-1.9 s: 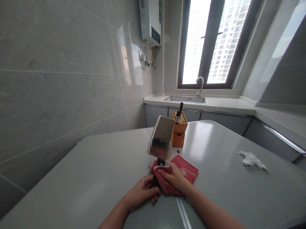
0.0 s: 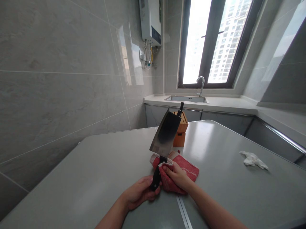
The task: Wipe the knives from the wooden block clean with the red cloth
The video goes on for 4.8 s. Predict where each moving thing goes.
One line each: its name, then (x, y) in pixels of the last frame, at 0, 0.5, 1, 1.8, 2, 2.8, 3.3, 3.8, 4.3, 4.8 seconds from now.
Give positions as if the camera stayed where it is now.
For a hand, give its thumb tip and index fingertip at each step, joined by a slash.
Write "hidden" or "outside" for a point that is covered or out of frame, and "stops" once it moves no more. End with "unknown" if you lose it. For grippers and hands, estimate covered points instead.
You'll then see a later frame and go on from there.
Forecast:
steel cleaver with black handle: (164, 143) (166, 145) (170, 147) (174, 148) (174, 148) (173, 148) (171, 146) (169, 146) (167, 146) (165, 145)
left hand: (153, 177)/(160, 184) (156, 180)/(160, 176) (156, 184)/(160, 176) (155, 187)/(157, 181) (156, 189)/(157, 181) (158, 194)/(159, 182) (158, 189)/(162, 180) (158, 193)/(162, 181) (160, 198)/(163, 177) (160, 192)/(164, 182)
right hand: (163, 166)/(159, 164) (156, 180)/(156, 166) (158, 173)/(158, 168) (163, 164)/(160, 166) (163, 165)/(160, 166) (161, 166)/(159, 165) (157, 179)/(158, 164) (157, 185)/(157, 166) (157, 181)/(157, 167) (161, 167)/(159, 168)

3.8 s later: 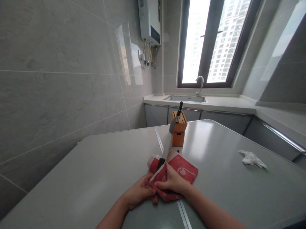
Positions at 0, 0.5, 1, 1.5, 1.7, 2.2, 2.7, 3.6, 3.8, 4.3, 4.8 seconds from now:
steel cleaver with black handle: (168, 146) (166, 146) (164, 145) (152, 145) (148, 146) (148, 146) (152, 146) (152, 146) (155, 146) (158, 146) (160, 148)
left hand: (157, 192)/(161, 181) (159, 198)/(163, 177) (159, 192)/(163, 182) (159, 187)/(161, 187) (159, 185)/(159, 185) (160, 190)/(162, 181) (161, 194)/(163, 189) (161, 191)/(164, 177) (160, 190)/(163, 180) (161, 191)/(160, 187) (160, 190)/(160, 188)
right hand: (156, 184)/(157, 165) (156, 181)/(156, 166) (160, 166)/(158, 168) (160, 165)/(157, 162) (157, 173)/(155, 163) (156, 183)/(154, 167) (157, 177)/(155, 166) (157, 175)/(155, 168) (159, 170)/(156, 169) (164, 161)/(160, 164) (162, 163)/(160, 164)

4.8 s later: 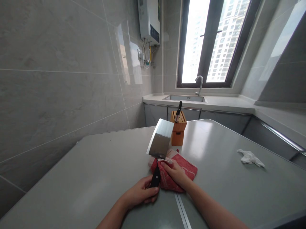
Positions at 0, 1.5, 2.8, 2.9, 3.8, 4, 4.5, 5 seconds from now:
steel cleaver with black handle: (160, 147) (161, 150) (158, 150) (157, 150) (167, 152) (166, 150) (161, 148) (157, 146)
left hand: (160, 189)/(160, 187) (157, 185)/(160, 174) (155, 177)/(156, 182) (156, 177)/(156, 181) (161, 185)/(160, 186) (160, 182)/(158, 185) (157, 177)/(155, 181) (155, 174)/(154, 177)
right hand: (161, 162)/(159, 163) (159, 166)/(157, 166) (158, 169)/(160, 173) (159, 167)/(159, 171) (161, 165)/(161, 161) (161, 164)/(162, 161) (161, 163)/(160, 159) (161, 164)/(159, 157)

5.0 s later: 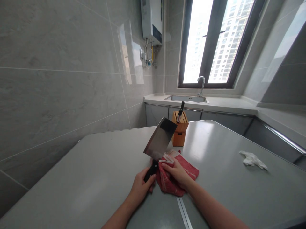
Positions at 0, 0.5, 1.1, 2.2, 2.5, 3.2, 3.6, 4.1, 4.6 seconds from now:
steel cleaver with black handle: (158, 146) (165, 149) (168, 150) (165, 148) (164, 148) (161, 148) (169, 151) (170, 153) (171, 156)
red cloth with white trim: (176, 174) (176, 175) (177, 174) (176, 175) (177, 175) (176, 172) (176, 175) (176, 174) (180, 168)
left hand: (156, 174)/(155, 177) (159, 177)/(158, 179) (159, 179)/(158, 180) (158, 177)/(156, 179) (157, 175)/(156, 178) (157, 174)/(155, 176) (159, 179)/(157, 183) (159, 180)/(157, 184) (159, 182)/(157, 185)
right hand: (163, 164)/(161, 157) (161, 167)/(160, 162) (162, 164)/(162, 163) (163, 163)/(165, 163) (164, 163)/(163, 161) (169, 154)/(167, 152) (167, 158)/(166, 158) (171, 154)/(170, 153) (181, 147)/(180, 148)

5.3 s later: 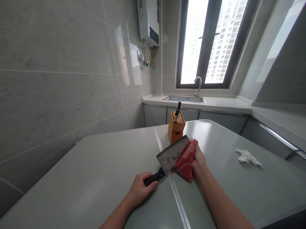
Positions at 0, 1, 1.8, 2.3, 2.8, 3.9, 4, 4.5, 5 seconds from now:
steel cleaver with black handle: (170, 158) (167, 154) (157, 147) (188, 114) (196, 103) (196, 103) (195, 103) (195, 107) (189, 119)
red cloth with white trim: (186, 161) (177, 170) (176, 170) (177, 171) stops
left hand: (157, 181)/(156, 183) (156, 178)/(154, 182) (151, 173)/(149, 171) (169, 135)/(165, 129) (186, 110)/(179, 110) (203, 95)/(198, 94) (207, 91)/(200, 91) (213, 93)/(202, 93) (197, 108)/(190, 108)
right hand: (194, 141)/(191, 142) (171, 151)/(169, 150) (168, 154)/(166, 155) (169, 155)/(167, 157) stops

